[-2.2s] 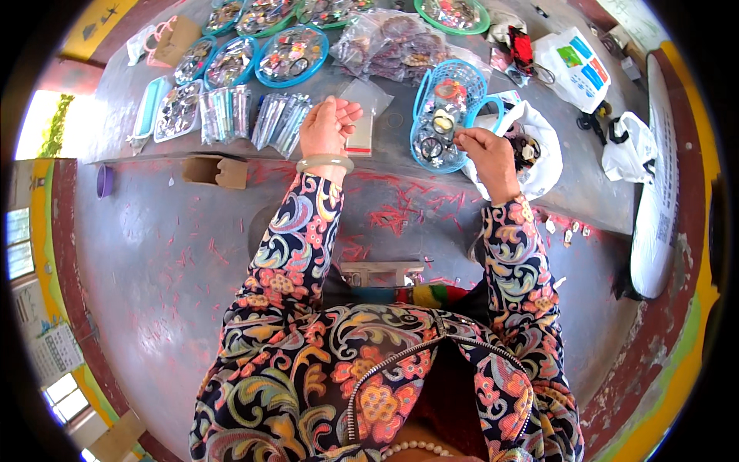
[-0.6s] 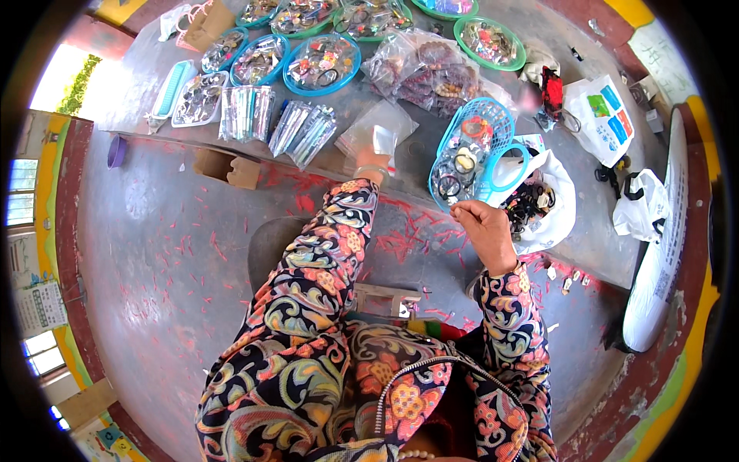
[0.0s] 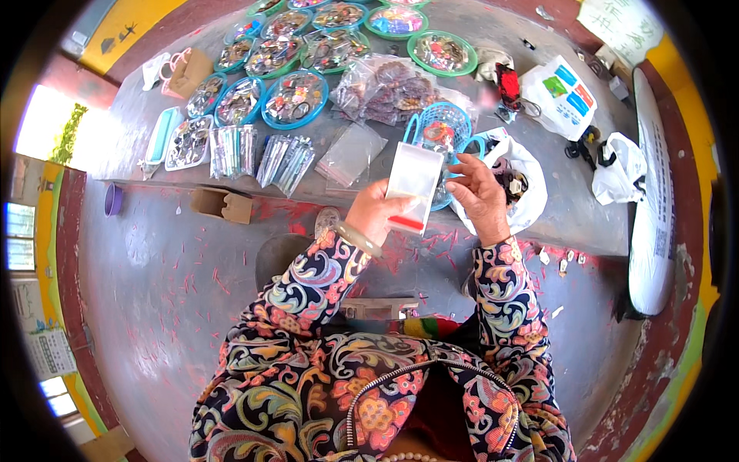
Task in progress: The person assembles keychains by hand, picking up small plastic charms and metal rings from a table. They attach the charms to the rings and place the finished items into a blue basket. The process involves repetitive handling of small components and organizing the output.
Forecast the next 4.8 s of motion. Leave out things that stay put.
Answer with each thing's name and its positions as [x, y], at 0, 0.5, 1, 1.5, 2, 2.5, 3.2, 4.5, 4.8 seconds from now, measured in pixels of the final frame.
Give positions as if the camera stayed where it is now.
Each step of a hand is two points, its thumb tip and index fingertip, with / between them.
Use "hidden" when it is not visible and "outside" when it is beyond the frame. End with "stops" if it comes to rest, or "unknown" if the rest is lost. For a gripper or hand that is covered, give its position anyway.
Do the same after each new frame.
stack of small plastic bags with red strip: [412, 187] [431, 193] [430, 203] [427, 201] [423, 199] [426, 201] [432, 204] [355, 177] [368, 172]
single clear plastic bag with red strip: hidden hidden hidden hidden hidden hidden [458, 201] [470, 200] [473, 196]
left hand: [412, 197]/[415, 184] [428, 212]/[429, 197] [431, 218]/[434, 204] [431, 213]/[435, 203] [431, 213]/[433, 201] [432, 217]/[435, 200] [437, 226]/[440, 209] [363, 190]/[357, 182] [348, 174]/[348, 174]
right hand: [450, 184]/[458, 159] [452, 185]/[460, 172] [453, 183]/[460, 181] [455, 189]/[454, 176] [454, 189]/[451, 178] [456, 179]/[458, 174] [464, 176]/[463, 176] [480, 170]/[475, 172] [476, 170]/[471, 173]

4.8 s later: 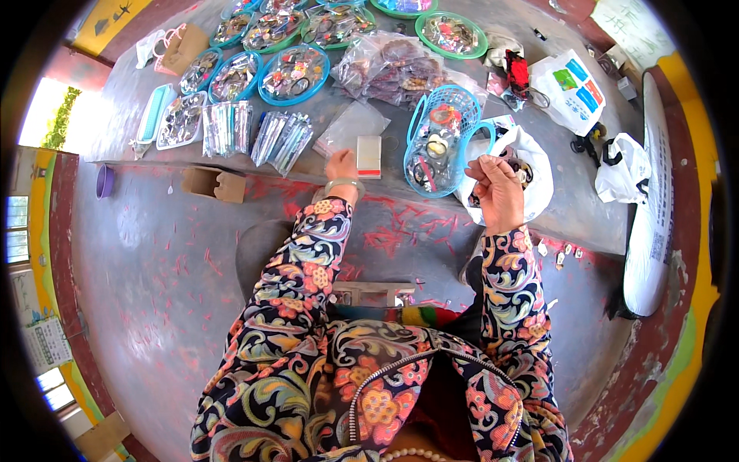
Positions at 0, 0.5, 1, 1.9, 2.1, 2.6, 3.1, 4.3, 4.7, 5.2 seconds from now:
single clear plastic bag with red strip: [483, 185] [431, 162] [445, 170] [444, 175] [442, 176] [449, 165] [444, 176] stops
left hand: [351, 152]/[350, 153] [409, 147]/[426, 158] [432, 163]/[440, 161] [428, 167]/[438, 163] [426, 168]/[437, 162] [425, 157]/[434, 154] [428, 173]/[435, 168] [435, 178]/[434, 179] [430, 165]/[428, 178] [430, 176]/[429, 180]
right hand: [488, 158]/[483, 160] [448, 187]/[450, 181] [469, 175]/[461, 169] [456, 187]/[455, 184] [454, 186]/[457, 186] [468, 180]/[471, 179] [459, 191]/[459, 184] [470, 165]/[467, 168] stops

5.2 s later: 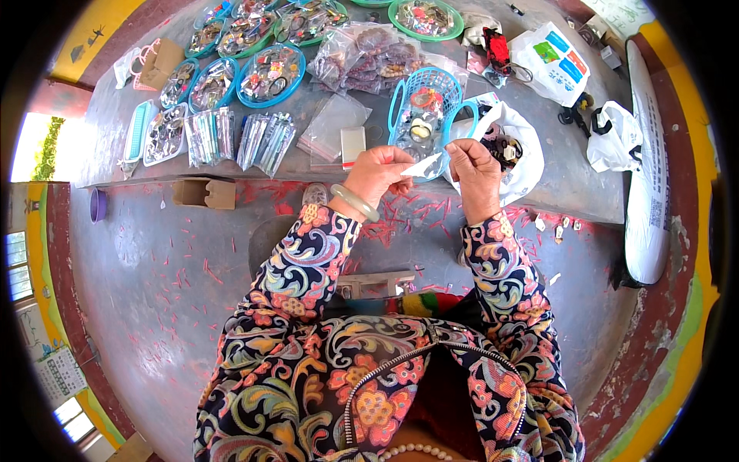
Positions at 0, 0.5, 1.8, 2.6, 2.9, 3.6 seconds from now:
single clear plastic bag with red strip: [425, 164] [418, 152] [407, 160] [407, 157] [413, 159] [417, 159]
left hand: [412, 162]/[411, 166] [399, 156]/[394, 155] [399, 158]/[403, 154] [403, 156]/[403, 152] [409, 155]/[409, 151] [412, 157]/[410, 152]
right hand: [452, 147]/[448, 149] [446, 155]/[445, 144] [411, 190]/[404, 156] [491, 165]/[483, 157] [498, 168]/[498, 167] [509, 152]/[510, 149]

